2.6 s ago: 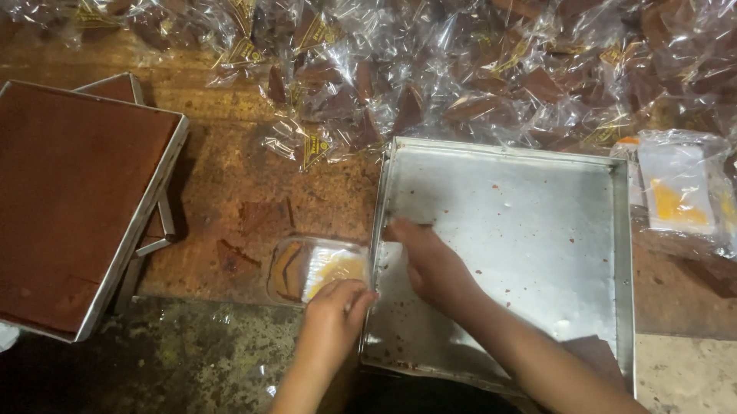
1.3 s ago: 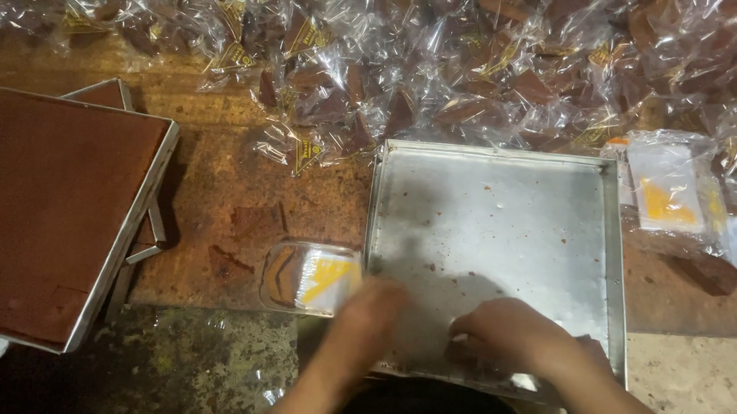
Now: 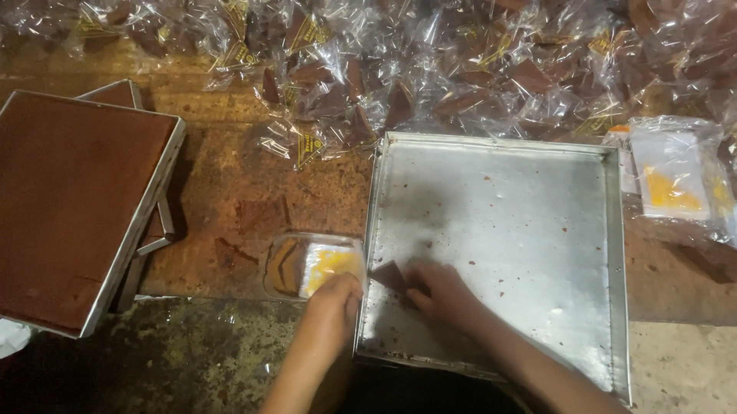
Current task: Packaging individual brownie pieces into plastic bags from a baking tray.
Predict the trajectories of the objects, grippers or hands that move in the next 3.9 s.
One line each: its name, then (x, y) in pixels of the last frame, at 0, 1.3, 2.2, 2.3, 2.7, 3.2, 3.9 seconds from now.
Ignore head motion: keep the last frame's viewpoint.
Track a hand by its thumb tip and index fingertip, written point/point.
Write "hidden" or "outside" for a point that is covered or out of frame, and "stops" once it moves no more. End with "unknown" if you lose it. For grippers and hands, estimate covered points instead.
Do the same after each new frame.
triangular brownie piece: (389, 276) (423, 209) (394, 185) (394, 185) (394, 185) (394, 185) hidden
triangular brownie piece: hidden (419, 316) (410, 265) (440, 287) hidden hidden hidden
clear plastic bag with yellow label: (334, 268) (416, 225) (390, 183) (390, 183) (390, 183) (390, 183) hidden
clear plastic bag with yellow label: hidden (329, 266) (412, 260) (427, 271) hidden hidden hidden
left hand: (351, 297)/(357, 300) (348, 285)/(356, 278) (419, 345)/(442, 294) (406, 327)/(437, 284) (288, 173)/(279, 121) (360, 173)/(335, 145) (317, 210)/(328, 225)
right hand: (410, 292)/(407, 292) (422, 295)/(402, 302) (429, 287)/(434, 276) (435, 303)/(426, 284) (587, 298)/(594, 273) (594, 307)/(611, 300) (593, 302)/(610, 293)

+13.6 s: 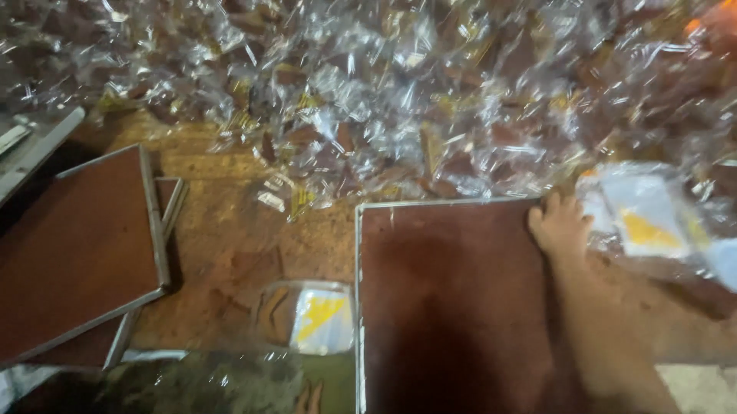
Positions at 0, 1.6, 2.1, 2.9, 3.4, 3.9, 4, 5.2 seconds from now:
metal tray full of brownies: (472, 316) (460, 293) stops
triangular brownie piece: hidden (534, 206) (460, 293) (465, 276) hidden hidden hidden hidden
right hand: (536, 209)/(551, 205) (519, 218)/(536, 199) (454, 308)/(449, 281) (493, 280)/(495, 275) (391, 337)/(375, 315) (451, 289)/(467, 237) (437, 346)/(426, 306) (503, 208)/(513, 205)

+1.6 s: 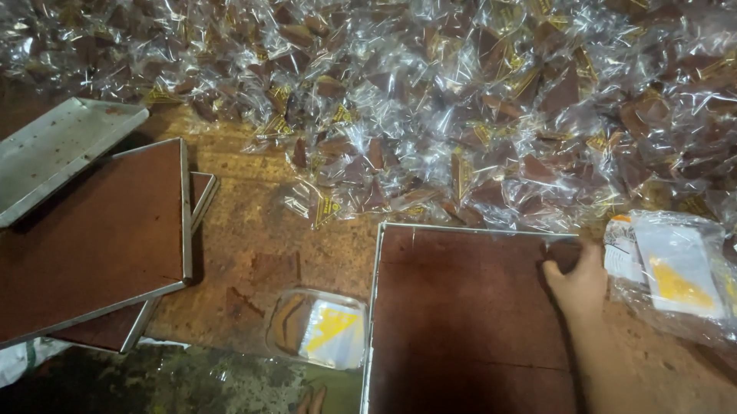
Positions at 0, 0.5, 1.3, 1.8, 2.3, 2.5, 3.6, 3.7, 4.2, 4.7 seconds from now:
triangular brownie piece: (562, 252) (478, 331) (483, 313) hidden hidden hidden hidden hidden hidden hidden
triangular brownie piece: hidden hidden hidden hidden hidden (531, 242) (534, 241) (531, 258) (431, 328) hidden
triangular brownie piece: hidden hidden hidden hidden hidden hidden hidden hidden (517, 250) (535, 244)
clear plastic bag with yellow label: hidden hidden hidden hidden hidden hidden (333, 323) (335, 319) (429, 326) hidden
right hand: (545, 262)/(564, 245) (470, 345)/(468, 317) (513, 321)/(515, 316) (407, 367)/(394, 342) (471, 327)/(492, 275) (449, 382)/(442, 339) (531, 250)/(541, 248) (514, 263)/(518, 254) (453, 332)/(444, 318) (528, 245)/(545, 234)

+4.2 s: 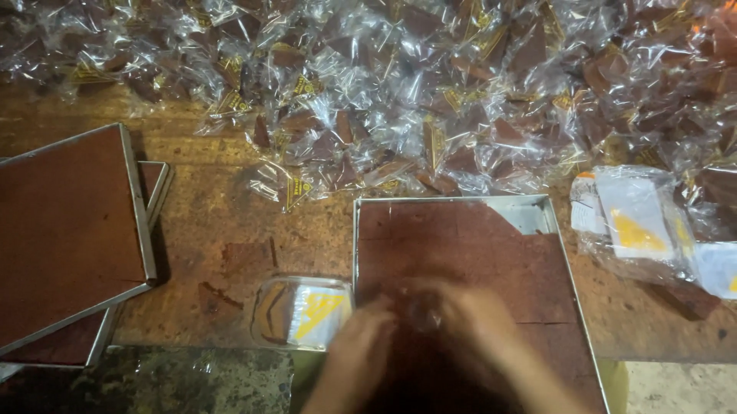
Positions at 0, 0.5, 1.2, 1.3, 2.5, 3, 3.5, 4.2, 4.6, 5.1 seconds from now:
triangular brownie piece: (500, 222) (515, 214) (388, 301) (392, 293) hidden hidden hidden hidden hidden hidden
triangular brownie piece: hidden hidden hidden (476, 217) (489, 216) (411, 313) hidden hidden hidden hidden
triangular brownie piece: hidden hidden hidden hidden hidden (473, 223) (473, 218) (415, 215) hidden hidden
clear plastic bag with yellow label: (319, 313) (327, 309) (389, 297) (385, 276) hidden hidden hidden hidden hidden hidden
clear plastic bag with yellow label: hidden hidden hidden (317, 319) (326, 310) (402, 305) hidden hidden hidden hidden
clear plastic bag with yellow label: hidden hidden hidden hidden hidden (324, 313) (322, 311) (413, 204) hidden hidden
left hand: (386, 333)/(392, 316) (354, 336)/(355, 333) (407, 354)/(423, 315) (411, 339)/(427, 308) (351, 334)/(361, 323) (381, 331)/(389, 315) (337, 343)/(345, 341) (351, 343)/(359, 330) (347, 344)/(354, 339) (348, 338)/(363, 303)
right hand: (443, 308)/(432, 295) (508, 215)/(524, 202) (412, 306)/(408, 295) (421, 301)/(415, 293) (476, 224)/(482, 215) (413, 303)/(391, 290) (465, 233)/(473, 205) (447, 259)/(446, 231) (443, 219)/(448, 213) (450, 220)/(458, 219)

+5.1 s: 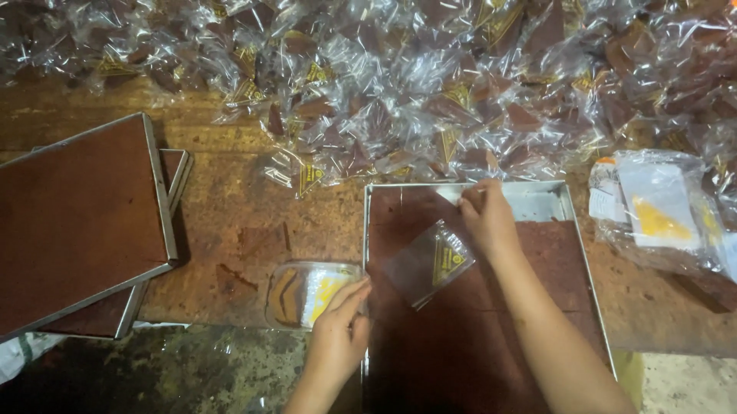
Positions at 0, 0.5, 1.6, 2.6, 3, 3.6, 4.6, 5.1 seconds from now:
triangular brownie piece: (470, 202) (446, 268) hidden hidden hidden hidden hidden hidden
triangular brownie piece: hidden (449, 210) (449, 210) (446, 202) (439, 194) (393, 171) hidden hidden
triangular brownie piece: hidden hidden hidden hidden hidden (420, 196) (403, 266) hidden
clear plastic bag with yellow label: (430, 263) (430, 263) (411, 245) hidden hidden hidden hidden hidden
clear plastic bag with yellow label: hidden hidden hidden (327, 287) (328, 289) (390, 173) hidden hidden
clear plastic bag with yellow label: hidden hidden hidden hidden hidden (325, 295) (386, 271) hidden
left hand: (355, 317)/(371, 284) (427, 334)/(447, 294) (379, 272)/(386, 262) (341, 301)/(355, 268) (347, 312)/(366, 271) (361, 307)/(363, 291) (388, 316)/(402, 287) (363, 307)/(353, 288)
right hand: (460, 204)/(467, 203) (437, 283)/(431, 263) (552, 255)/(553, 232) (449, 202)/(444, 189) (428, 209)/(444, 183) (429, 243)/(421, 208) (407, 280)/(398, 274) (415, 223)/(415, 198)

